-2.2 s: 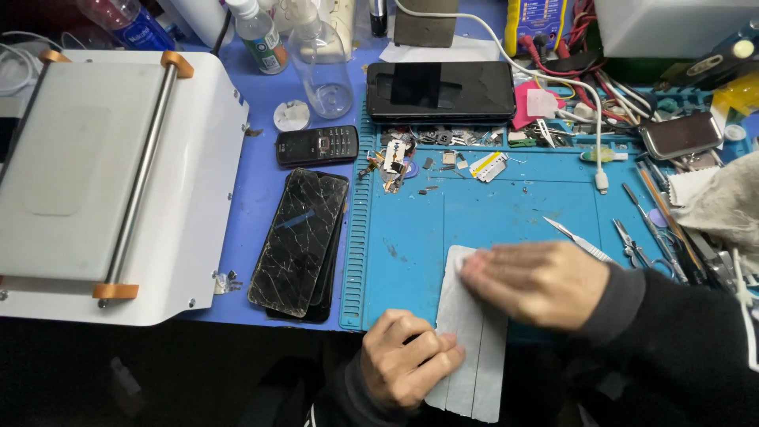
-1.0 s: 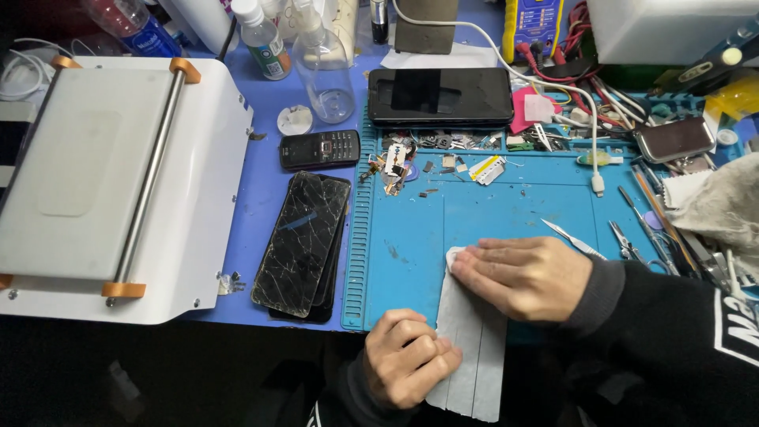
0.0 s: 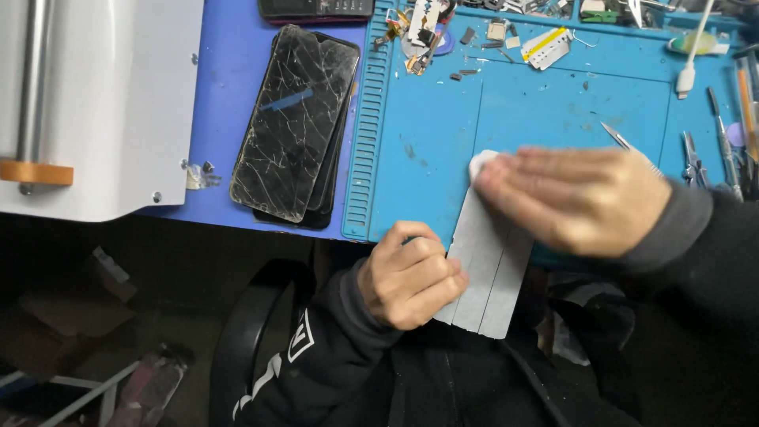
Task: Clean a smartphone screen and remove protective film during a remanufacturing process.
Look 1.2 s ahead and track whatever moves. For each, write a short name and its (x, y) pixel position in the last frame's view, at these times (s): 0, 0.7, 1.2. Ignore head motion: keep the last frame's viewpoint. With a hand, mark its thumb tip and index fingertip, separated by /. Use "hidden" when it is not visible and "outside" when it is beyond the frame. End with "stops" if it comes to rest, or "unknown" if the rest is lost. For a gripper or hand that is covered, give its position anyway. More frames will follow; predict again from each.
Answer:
phone display panel with grey film and orange flex cable: (489, 247) (505, 250) (508, 252)
small white plastic scraper with holes: (482, 167) (471, 194) (529, 167)
left hand: (455, 282)/(459, 273) (469, 281)/(466, 275) (471, 276)/(467, 276)
right hand: (508, 226)/(479, 201) (520, 233)/(483, 196) (560, 228)/(529, 188)

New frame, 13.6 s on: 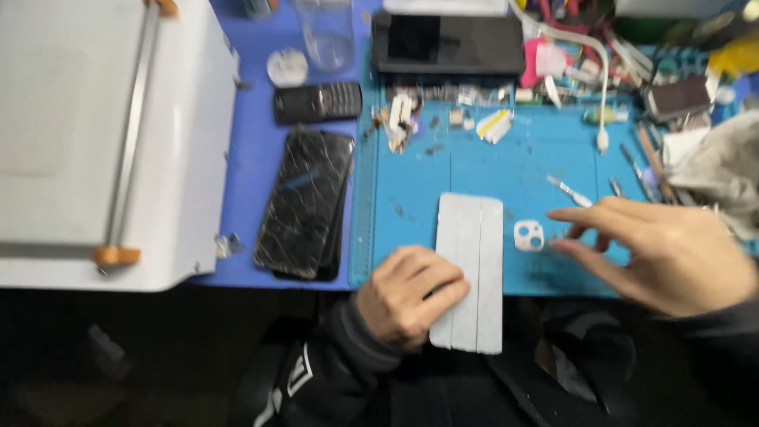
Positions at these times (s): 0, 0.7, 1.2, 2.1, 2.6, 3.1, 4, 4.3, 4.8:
small white plastic scraper with holes: (529, 235) (511, 238) (510, 240) (481, 246) (483, 229) (489, 226) stops
left hand: (445, 307)/(462, 282) (449, 325)/(465, 308) (462, 318)/(476, 305) (459, 318)/(469, 302) stops
right hand: (564, 244)/(558, 207) (531, 261)/(516, 233) (525, 246)/(506, 222) (514, 254)/(488, 235) (516, 247)/(491, 226) (516, 247)/(494, 222) (521, 251)/(494, 222) (520, 248)/(497, 223) (529, 253)/(496, 230)

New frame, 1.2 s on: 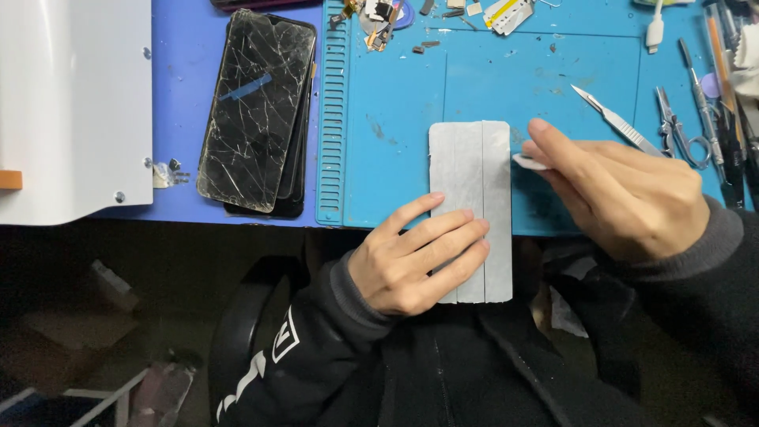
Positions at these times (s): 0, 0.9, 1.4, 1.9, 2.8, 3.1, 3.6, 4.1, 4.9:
small white plastic scraper with holes: (531, 161) (493, 169) (498, 148) (506, 144) (508, 143) (508, 145) (506, 147) (506, 145) (511, 150)
right hand: (550, 169)/(529, 137) (534, 180)/(504, 155) (538, 171)/(508, 143) (538, 171)/(513, 138) (544, 176)/(513, 139) (543, 172)/(516, 140) (553, 179)/(514, 150) (547, 181)/(511, 151) (556, 177)/(518, 153)

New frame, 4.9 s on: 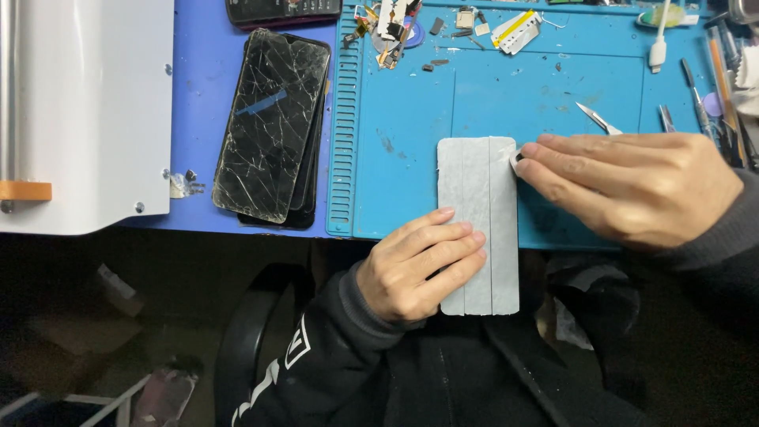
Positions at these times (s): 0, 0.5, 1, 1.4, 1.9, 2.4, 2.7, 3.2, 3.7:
phone display panel with grey film and orange flex cable: (478, 225) (478, 227) (478, 225) (493, 240) (485, 223) (502, 224) (517, 162) (502, 120) (499, 165)
small white plastic scraper with holes: (518, 161) (515, 170) (528, 158) (601, 159) (599, 139) (587, 158) stops
left hand: (464, 264)/(481, 249) (463, 264)/(481, 249) (462, 265)/(479, 253) (443, 260)/(449, 245) (441, 267)/(458, 256) (442, 255)/(431, 260) (456, 248)/(434, 234) (378, 255)/(325, 178) (379, 221)/(385, 216)
right hand: (563, 189)/(526, 164) (566, 197)/(524, 169) (583, 189)/(542, 159) (637, 202)/(612, 175) (640, 181)/(611, 166) (564, 240)/(530, 218) (555, 193)/(524, 168) (557, 149)/(535, 128) (531, 211)/(526, 185)

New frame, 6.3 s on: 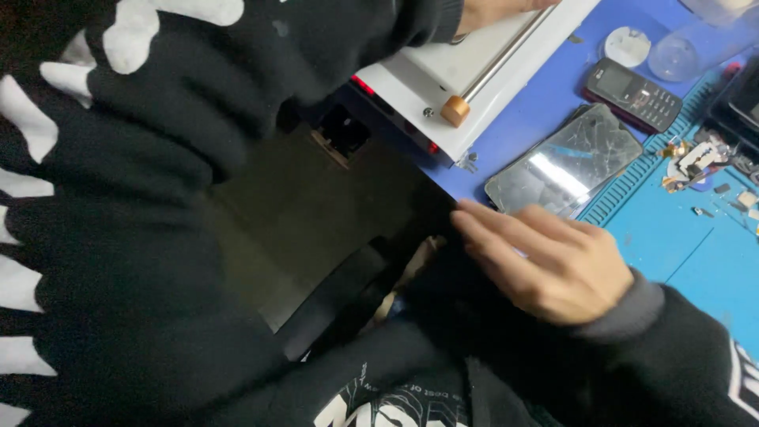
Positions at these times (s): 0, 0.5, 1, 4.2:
right hand: (494, 245)/(469, 205) (423, 202)/(419, 165) (496, 348)/(494, 328) unknown

